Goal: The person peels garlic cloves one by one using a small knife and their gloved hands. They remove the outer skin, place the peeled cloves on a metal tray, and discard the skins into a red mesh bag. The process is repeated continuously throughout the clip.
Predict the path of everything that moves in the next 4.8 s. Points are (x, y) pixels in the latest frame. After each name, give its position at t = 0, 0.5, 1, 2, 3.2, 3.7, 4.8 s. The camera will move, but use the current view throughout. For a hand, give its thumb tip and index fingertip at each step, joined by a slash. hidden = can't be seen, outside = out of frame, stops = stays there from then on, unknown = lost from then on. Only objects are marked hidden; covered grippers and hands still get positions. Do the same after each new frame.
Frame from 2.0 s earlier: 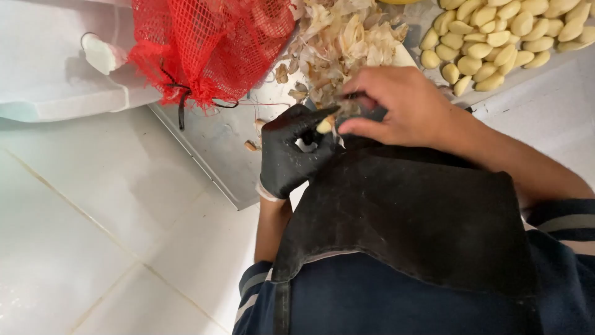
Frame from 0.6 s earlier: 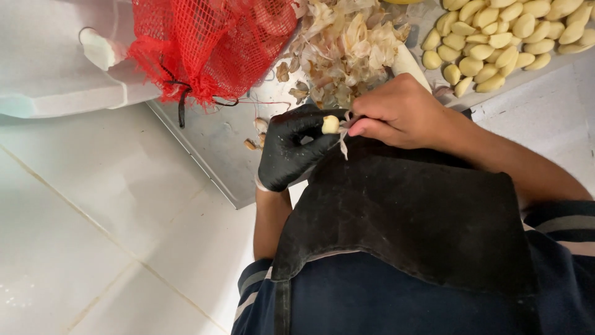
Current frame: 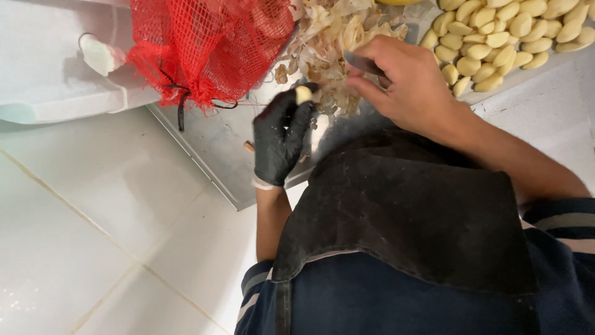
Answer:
small knife: (364, 64) (383, 60) (410, 103) hidden (324, 134) (339, 122) (331, 124)
garlic clove: (303, 95) (278, 99) (375, 103) hidden hidden hidden hidden
garlic clove: hidden hidden hidden (261, 153) (290, 142) (319, 130) (328, 136)
left hand: (306, 104)/(312, 89) (288, 105)/(280, 88) (361, 114)/(345, 76) (264, 154)/(259, 153) (290, 148)/(252, 115) (327, 134)/(288, 97) (333, 135)/(303, 104)
right hand: (347, 80)/(357, 67) (360, 75)/(357, 47) (381, 103)/(383, 94) (471, 77)/(472, 66) (321, 155)/(333, 138) (329, 139)/(347, 124) (339, 124)/(366, 135)

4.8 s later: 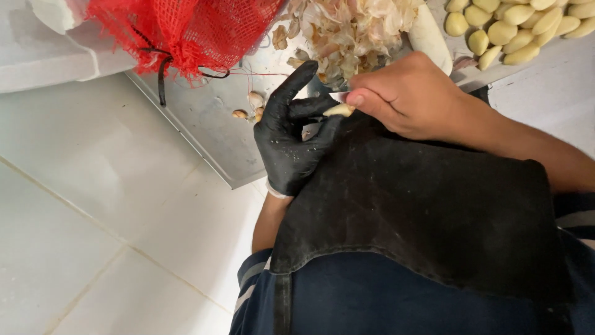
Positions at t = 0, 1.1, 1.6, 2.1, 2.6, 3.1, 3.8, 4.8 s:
small knife: (342, 96) (352, 104) (369, 54) (343, 85) (343, 94) (345, 96) (368, 49) (341, 86)
garlic clove: (338, 111) (322, 96) (310, 89) (326, 99) (326, 99) (324, 104) (313, 94) (328, 93)
left hand: (345, 110)/(310, 70) (328, 93)/(322, 82) (320, 95)/(304, 71) (340, 107)/(332, 83) (340, 107)/(326, 83) (342, 101)/(330, 83) (328, 97)/(319, 77) (343, 98)/(327, 71)
right hand: (352, 96)/(382, 109) (354, 111)/(384, 115) (347, 63)/(349, 48) (337, 105)/(357, 88) (339, 102)/(383, 104) (342, 104)/(382, 103) (371, 54)/(360, 49) (337, 94)/(375, 96)

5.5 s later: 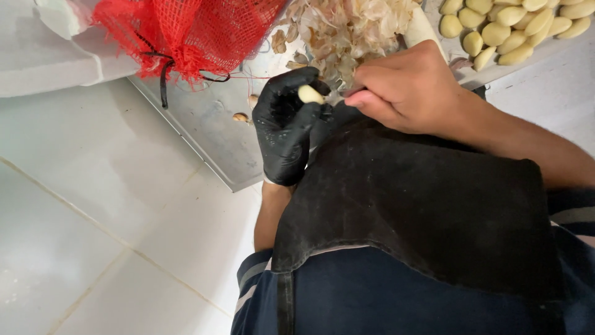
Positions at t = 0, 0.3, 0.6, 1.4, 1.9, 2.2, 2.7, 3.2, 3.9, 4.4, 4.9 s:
small knife: (351, 93) (372, 69) (379, 62) (352, 84) (360, 86) (366, 87) (345, 113) (356, 117) (342, 87) (332, 91) (341, 87)
garlic clove: (310, 95) (300, 90) (304, 85) (316, 88) (320, 87) (323, 91) (326, 104) (330, 110) (333, 98) (324, 101) (330, 101)
left hand: (319, 99)/(310, 73) (301, 97)/(295, 63) (304, 92)/(300, 64) (324, 92)/(295, 67) (328, 96)/(313, 72) (329, 89)/(316, 66) (330, 99)/(328, 86) (341, 114)/(336, 98) (338, 99)/(307, 64) (336, 101)/(312, 76) (344, 102)/(340, 82)
right hand: (349, 98)/(388, 101) (349, 79)/(372, 76) (349, 44)/(341, 52) (323, 98)/(333, 79) (334, 87)/(337, 82) (328, 90)/(331, 79) (336, 94)/(342, 105) (343, 101)/(346, 109) (340, 106)/(358, 96) (333, 104)/(366, 109) (342, 95)/(377, 101)

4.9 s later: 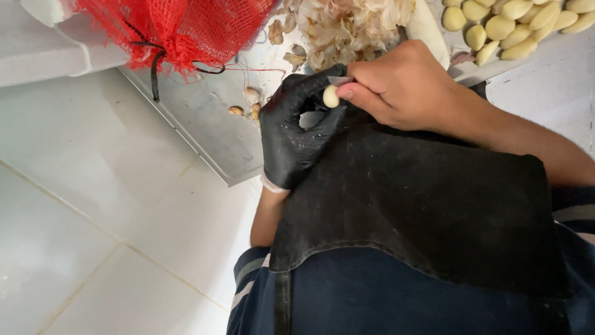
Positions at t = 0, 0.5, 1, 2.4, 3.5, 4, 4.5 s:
small knife: (342, 81) (349, 86) (349, 88) (341, 98) (448, 143) (515, 79) (424, 101)
garlic clove: (331, 96) (323, 94) (299, 95) (320, 79) hidden hidden hidden
left hand: (346, 96)/(341, 76) (349, 99)/(327, 79) (336, 100)/(300, 92) (325, 82)/(317, 61) (566, 61)/outside (227, 118)/(215, 108) (251, 103)/(239, 78)
right hand: (343, 89)/(379, 96) (350, 96)/(361, 102) (354, 95)/(367, 102) (341, 99)/(384, 100) (437, 152)/(407, 131) (493, 104)/(461, 83) (401, 124)/(390, 101)

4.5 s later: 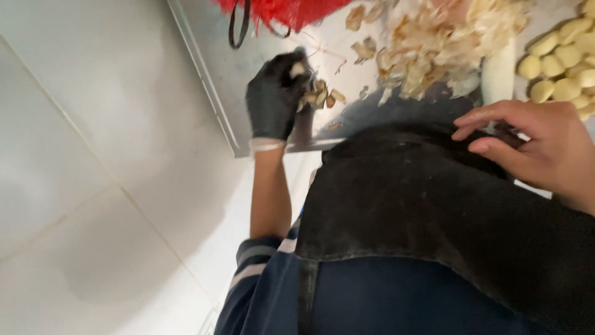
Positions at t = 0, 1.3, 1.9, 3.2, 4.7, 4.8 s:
small knife: (497, 133) (401, 119) (388, 125) (417, 139) (421, 95) (417, 97)
small garlic clove: hidden (318, 120) (394, 136) (408, 136) (418, 113) (416, 112)
left hand: (304, 80)/(302, 51) (322, 118)/(317, 114) (407, 140)/(404, 116) (413, 148)/(409, 138) (419, 112)/(427, 82) (420, 111)/(425, 87)
right hand: (468, 148)/(458, 123) (393, 140)/(396, 118) (394, 136)/(419, 132) (417, 144)/(447, 146) (416, 114)/(435, 91) (412, 114)/(433, 96)

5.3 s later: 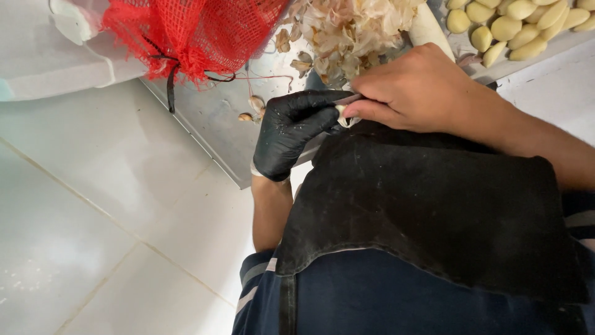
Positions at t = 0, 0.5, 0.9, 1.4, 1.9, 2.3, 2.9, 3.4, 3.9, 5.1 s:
small knife: (349, 99) (353, 106) (357, 116) (351, 97) (353, 95) (354, 97) (360, 104) (353, 85) (356, 84) (360, 96)
small garlic clove: (341, 110) (344, 109) (341, 110) (345, 107) (348, 104) (348, 104) (338, 96) (346, 92) (344, 89) (334, 97)
left hand: (338, 109)/(347, 94) (347, 112)/(351, 97) (340, 110)/(345, 98) (342, 110)/(348, 90) (343, 103)/(349, 84) (345, 102)/(343, 69) (333, 98)/(338, 80) (346, 96)/(343, 73) (349, 94)/(341, 72) (357, 105)/(312, 53)
right hand: (347, 110)/(389, 101) (348, 123)/(393, 106) (354, 126)/(394, 113) (350, 111)/(383, 95) (350, 105)/(391, 94) (350, 108)/(390, 98) (355, 129)/(381, 102) (354, 98)/(381, 88) (357, 94)/(393, 102) (363, 106)/(393, 110)

